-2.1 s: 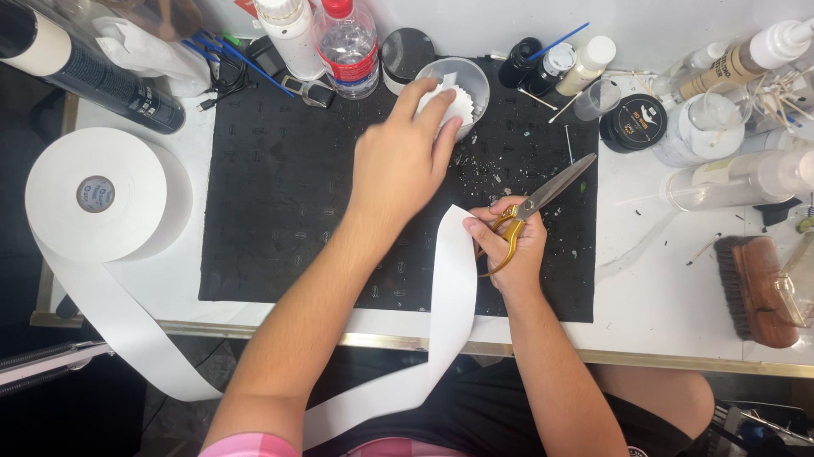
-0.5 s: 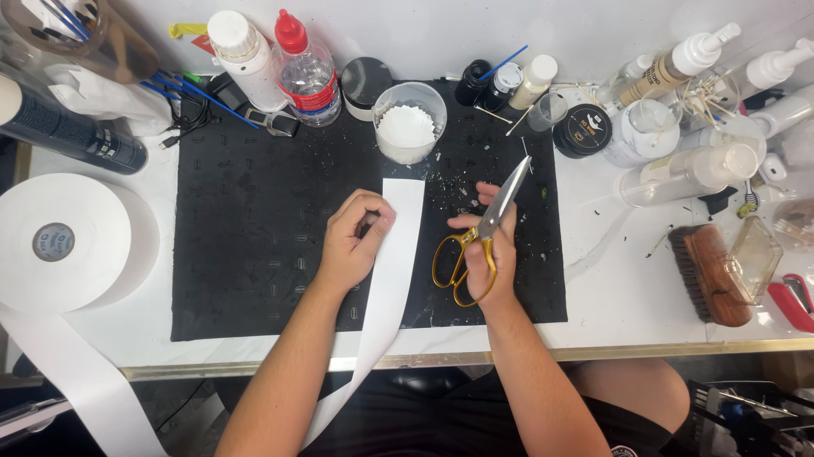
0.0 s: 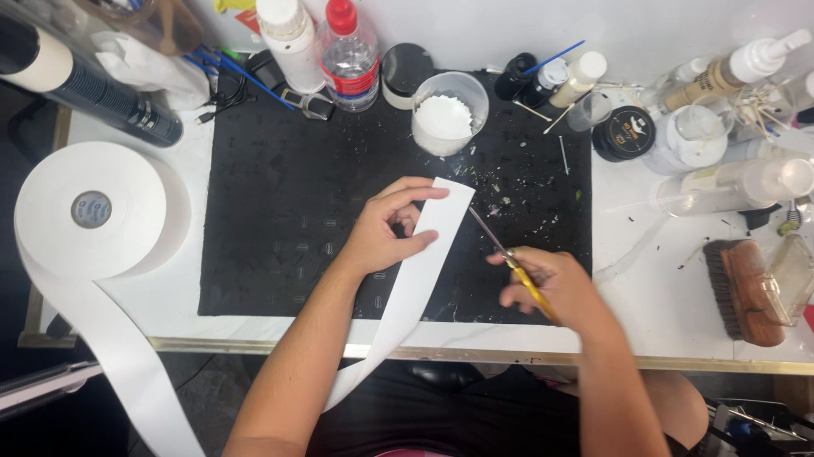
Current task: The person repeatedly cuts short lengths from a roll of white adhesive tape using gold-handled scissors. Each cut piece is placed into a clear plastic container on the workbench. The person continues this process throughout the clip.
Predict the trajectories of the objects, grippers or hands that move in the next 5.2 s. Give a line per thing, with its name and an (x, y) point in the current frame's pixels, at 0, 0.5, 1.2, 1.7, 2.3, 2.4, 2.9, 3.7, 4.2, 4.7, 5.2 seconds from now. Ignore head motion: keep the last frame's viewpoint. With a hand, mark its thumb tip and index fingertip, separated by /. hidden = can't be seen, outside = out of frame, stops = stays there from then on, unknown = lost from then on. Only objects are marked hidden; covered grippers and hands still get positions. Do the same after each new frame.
gold-handled scissors: (511, 260) (502, 257) (491, 246) (488, 220) (504, 228) (505, 227) (515, 217) (489, 244) (484, 236) (497, 229) (511, 228)
long white tape strip: (417, 273) (417, 277) (412, 280) (407, 291) (429, 299) (436, 300) (437, 294) (412, 272) (411, 274) (405, 279) (420, 289)
short white tape piece: hidden hidden hidden (452, 199) (445, 113) (449, 113) hidden hidden hidden hidden hidden
short white tape piece: hidden hidden hidden hidden hidden hidden hidden hidden hidden (444, 185) (447, 114)
left hand: (432, 238)/(442, 199) (434, 247)/(446, 200) (432, 247)/(444, 197) (435, 250)/(445, 193) (477, 120)/(445, 128) (483, 119)/(446, 121) (450, 256)/(434, 221) (430, 244)/(447, 194) (428, 246)/(448, 194) (429, 245)/(447, 183) (444, 154)/(451, 111)
right hand: (499, 301)/(495, 262) (500, 300)/(495, 268) (488, 290)/(502, 264) (448, 248)/(465, 233) (454, 244)/(477, 231) (456, 243)/(477, 231) (466, 227)/(488, 214) (491, 278)/(485, 258) (484, 267)/(481, 248) (487, 253)/(485, 241) (456, 239)/(483, 226)

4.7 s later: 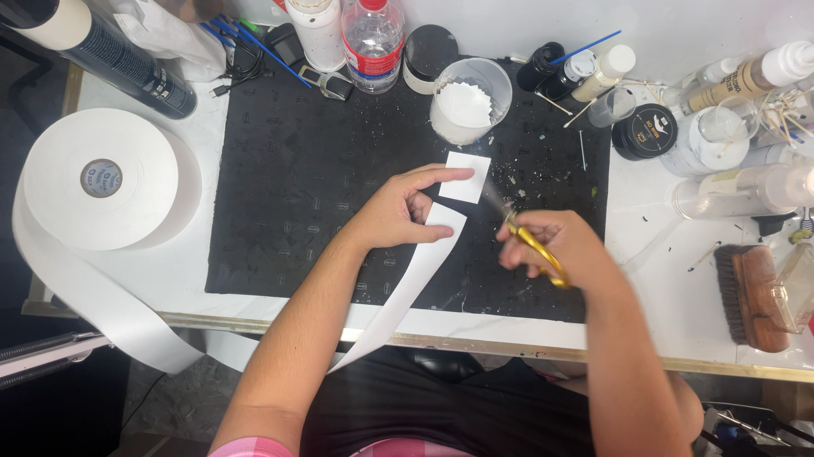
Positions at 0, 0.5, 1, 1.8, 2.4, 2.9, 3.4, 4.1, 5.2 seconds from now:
gold-handled scissors: (514, 225) (528, 224) (532, 223) (538, 265) (496, 245) (494, 242) (518, 222) (534, 234) (503, 260)
long white tape strip: (420, 270) (433, 282) (448, 283) (422, 270) (420, 274) (416, 279) (423, 290) (426, 299) (423, 283)
short white tape piece: (464, 178) (472, 105) (473, 103) hidden hidden hidden hidden hidden hidden
short white tape piece: hidden hidden hidden hidden hidden (458, 194) (483, 199) (474, 111) hidden
left hand: (445, 238)/(467, 176) (467, 145)/(476, 102) (498, 123)/(471, 118) (448, 245)/(462, 195) (449, 246)/(465, 191) (449, 246)/(465, 185) (464, 259)/(484, 188) (486, 146)/(472, 134) (441, 259)/(456, 201)
right hand: (502, 248)/(501, 236) (472, 233)/(499, 222) (476, 231)/(503, 220) (530, 315)/(535, 269) (489, 282)/(490, 258) (492, 283)/(512, 267) (470, 243)/(487, 230) (474, 242)/(501, 230) (503, 298)/(500, 264)

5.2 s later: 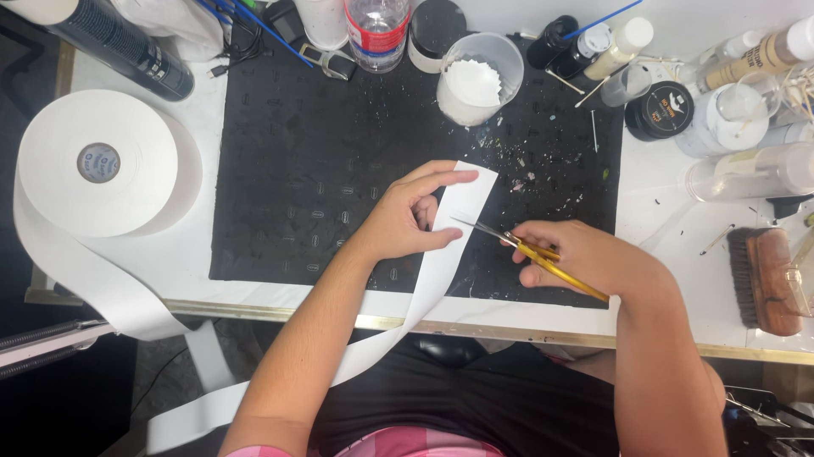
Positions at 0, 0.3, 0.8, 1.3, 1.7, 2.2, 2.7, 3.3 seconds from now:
gold-handled scissors: (516, 244) (503, 232) (534, 224) (553, 221) (553, 218) (539, 207) (540, 200) (534, 199)
long white tape strip: (436, 267) (434, 267) (427, 273) (451, 279) (464, 287) (467, 285) (441, 240) (385, 237)
short white tape piece: hidden hidden (469, 177) (476, 91) hidden hidden hidden hidden
left hand: (453, 242)/(471, 182) (453, 243)/(469, 180) (457, 243)/(471, 173) (474, 94)/(478, 76) (475, 78)/(483, 78) (473, 250)/(460, 223) (456, 238)/(456, 233) (345, 263)/(343, 263)
right hand: (518, 282)/(513, 248) (501, 271)/(503, 244) (525, 258)/(519, 234) (493, 235)/(523, 217) (489, 232)/(521, 217) (482, 221)/(508, 205) (487, 210)/(517, 192) (478, 205)/(504, 192)

